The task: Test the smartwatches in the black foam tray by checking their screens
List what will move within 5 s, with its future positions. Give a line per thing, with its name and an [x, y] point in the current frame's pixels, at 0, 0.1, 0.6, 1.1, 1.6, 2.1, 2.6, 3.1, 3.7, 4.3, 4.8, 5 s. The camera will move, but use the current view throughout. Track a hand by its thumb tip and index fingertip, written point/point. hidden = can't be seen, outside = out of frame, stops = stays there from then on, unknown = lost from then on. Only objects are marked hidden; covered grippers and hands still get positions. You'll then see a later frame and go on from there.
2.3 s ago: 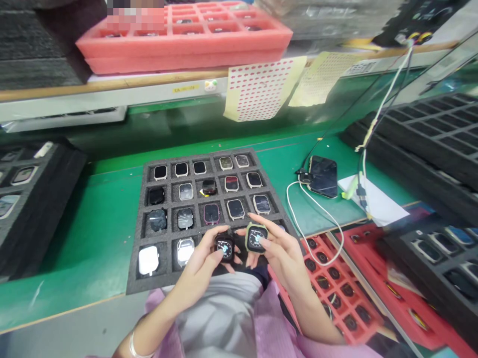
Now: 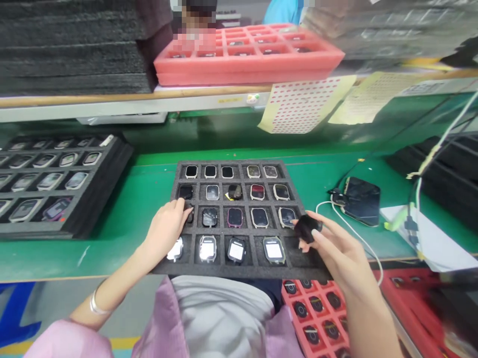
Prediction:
black smartwatch: [307, 228] [301, 224] [304, 258] [291, 235] [264, 216] [264, 219] [261, 222] [261, 226] [261, 226] [262, 225] [265, 224] [265, 223]
black smartwatch with yellow tab: [187, 213] [188, 210] [178, 237] [201, 217] [208, 212] [210, 215] [211, 217] [212, 219] [213, 219] [209, 215] [211, 215] [219, 217]
left hand: [191, 210]/[185, 210] [192, 209]/[187, 205] [188, 236]/[183, 238] [207, 207]/[211, 206] [219, 216]/[219, 203] [219, 217]/[217, 201] [216, 222]/[218, 207] [217, 225]/[219, 209] [215, 223]/[218, 206] [222, 220]/[217, 205] [224, 222]/[219, 207] [223, 226]/[222, 209]
right hand: [312, 229]/[307, 211] [304, 227]/[299, 210] [313, 255]/[296, 236] [299, 234]/[283, 217] [267, 214]/[255, 202] [268, 217]/[256, 204] [263, 222]/[255, 210] [264, 227]/[253, 214] [263, 227]/[253, 214] [265, 225]/[253, 208] [265, 227]/[256, 206] [267, 226]/[256, 204]

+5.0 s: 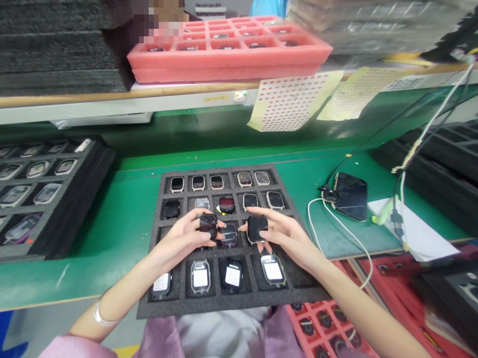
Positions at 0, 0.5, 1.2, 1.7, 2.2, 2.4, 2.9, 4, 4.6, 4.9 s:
black smartwatch: [257, 228] [251, 226] [248, 236] [250, 237] [251, 236] [252, 236] [253, 237] [251, 232] [246, 236] [245, 238]
black smartwatch with yellow tab: [208, 226] [201, 226] [203, 230] [205, 233] [201, 231] [200, 231] [198, 230] [215, 232] [202, 235] [203, 235]
left hand: [213, 235]/[212, 215] [217, 235]/[212, 216] [215, 236]/[215, 220] [213, 239]/[214, 225] [210, 236]/[212, 220] [210, 237]/[212, 221] [207, 234]/[209, 217] [213, 238]/[221, 216] [217, 239]/[212, 230] [216, 239]/[213, 229]
right hand: [259, 231]/[248, 207] [255, 233]/[243, 209] [249, 243]/[236, 220] [252, 242]/[238, 219] [253, 242]/[240, 220] [253, 242]/[240, 219] [254, 242]/[242, 221] [251, 234]/[240, 210] [249, 240]/[237, 221] [248, 246]/[234, 219]

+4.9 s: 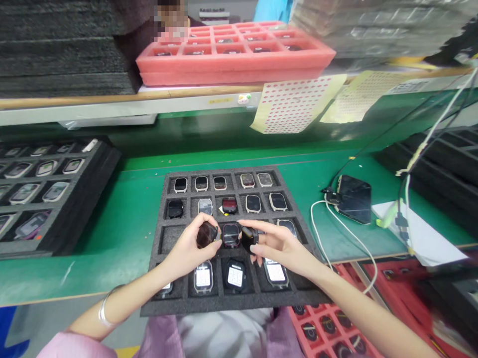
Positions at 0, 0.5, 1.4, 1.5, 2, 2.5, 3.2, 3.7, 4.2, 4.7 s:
black smartwatch with yellow tab: [206, 235] [205, 235] [203, 235] [203, 234] [197, 231] [217, 234] [214, 235] [208, 238] stops
left hand: [219, 239]/[216, 229] [215, 239]/[214, 232] [212, 237]/[211, 229] [211, 236]/[209, 227] [209, 232]/[202, 224] [217, 239]/[225, 217] [222, 245]/[223, 226] [217, 243]/[219, 235] [217, 244]/[219, 234] [217, 245]/[217, 237]
right hand: [251, 247]/[237, 219] [251, 248]/[238, 224] [252, 247]/[239, 226] [252, 247]/[238, 225] [255, 249]/[240, 226] [254, 238]/[240, 215] [254, 236]/[242, 213] [254, 247]/[242, 230] stops

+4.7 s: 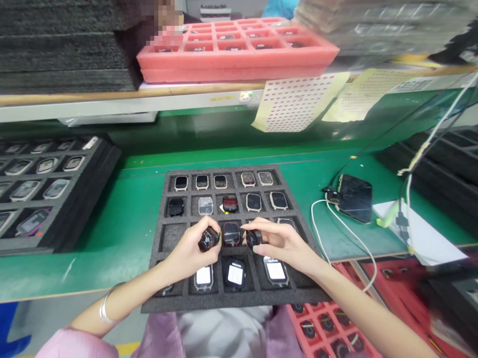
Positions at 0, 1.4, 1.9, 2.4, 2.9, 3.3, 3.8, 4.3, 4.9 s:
black smartwatch: [254, 239] [254, 236] [254, 237] [254, 237] [253, 231] [253, 230] [255, 233] [280, 251] [301, 279]
black smartwatch with yellow tab: [208, 239] [207, 235] [206, 236] [204, 234] [208, 229] [218, 230] [219, 233] [217, 235] [213, 235]
left hand: [217, 244]/[217, 236] [215, 240]/[216, 232] [214, 240]/[214, 232] [213, 238]/[213, 230] [219, 236]/[218, 221] [219, 241]/[226, 218] [221, 240]/[228, 222] [222, 240]/[225, 224] [220, 233]/[222, 222]
right hand: [254, 249]/[242, 226] [253, 247]/[243, 225] [253, 247]/[243, 225] [253, 247]/[242, 224] [255, 233]/[242, 211] [256, 231]/[244, 209] [254, 235]/[243, 214] [280, 266]/[267, 230] [289, 228]/[283, 221]

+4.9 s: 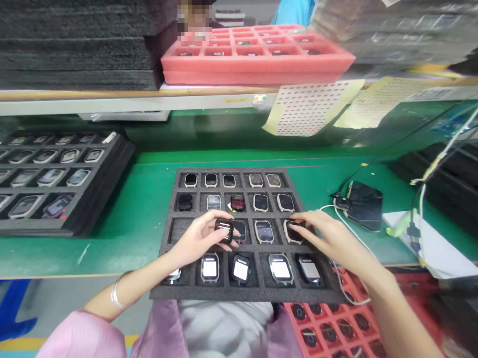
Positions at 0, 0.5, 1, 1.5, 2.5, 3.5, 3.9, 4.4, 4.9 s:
black smartwatch with yellow tab: [223, 230] [195, 224] [183, 222] [183, 223] stops
silver-cased smartwatch: [293, 231] [295, 237] [311, 224] [263, 220] [257, 210] [254, 219] stops
dark smartwatch with yellow tab: hidden [209, 230] [209, 230] [211, 227] [222, 206] [225, 217] [225, 218] [224, 218] [220, 214]
left hand: [230, 228]/[231, 219] [202, 236]/[200, 206] [193, 229]/[193, 211] [220, 228]/[216, 226] [236, 212]/[233, 194] [234, 225]/[237, 209] [234, 225]/[237, 209] [231, 224]/[234, 210] [228, 220]/[229, 203]
right hand: [296, 230]/[290, 223] [288, 237]/[292, 235] [306, 224]/[304, 221] [269, 222]/[252, 201] [263, 212]/[247, 195] [258, 220]/[242, 205] stops

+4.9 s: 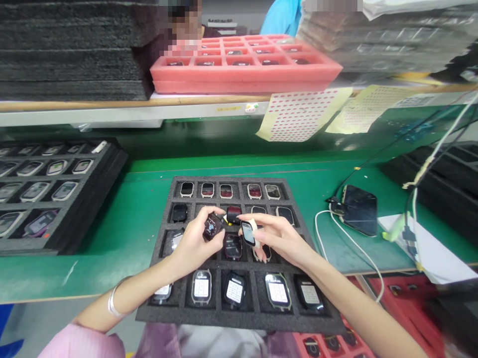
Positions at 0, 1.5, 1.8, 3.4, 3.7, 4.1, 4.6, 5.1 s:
silver-cased smartwatch: [249, 233] [253, 229] [288, 246] hidden hidden hidden hidden hidden
dark smartwatch with yellow tab: [213, 227] [223, 230] [222, 231] hidden [222, 239] [216, 235] stops
silver-cased smartwatch: [262, 253] [262, 253] [262, 253] hidden [267, 244] [250, 235] [247, 233] [249, 238]
left hand: [222, 231]/[223, 213] [228, 230]/[229, 219] [232, 226]/[229, 220] unknown
right hand: [252, 233]/[237, 216] [251, 245]/[244, 208] [287, 257]/[277, 231] unknown

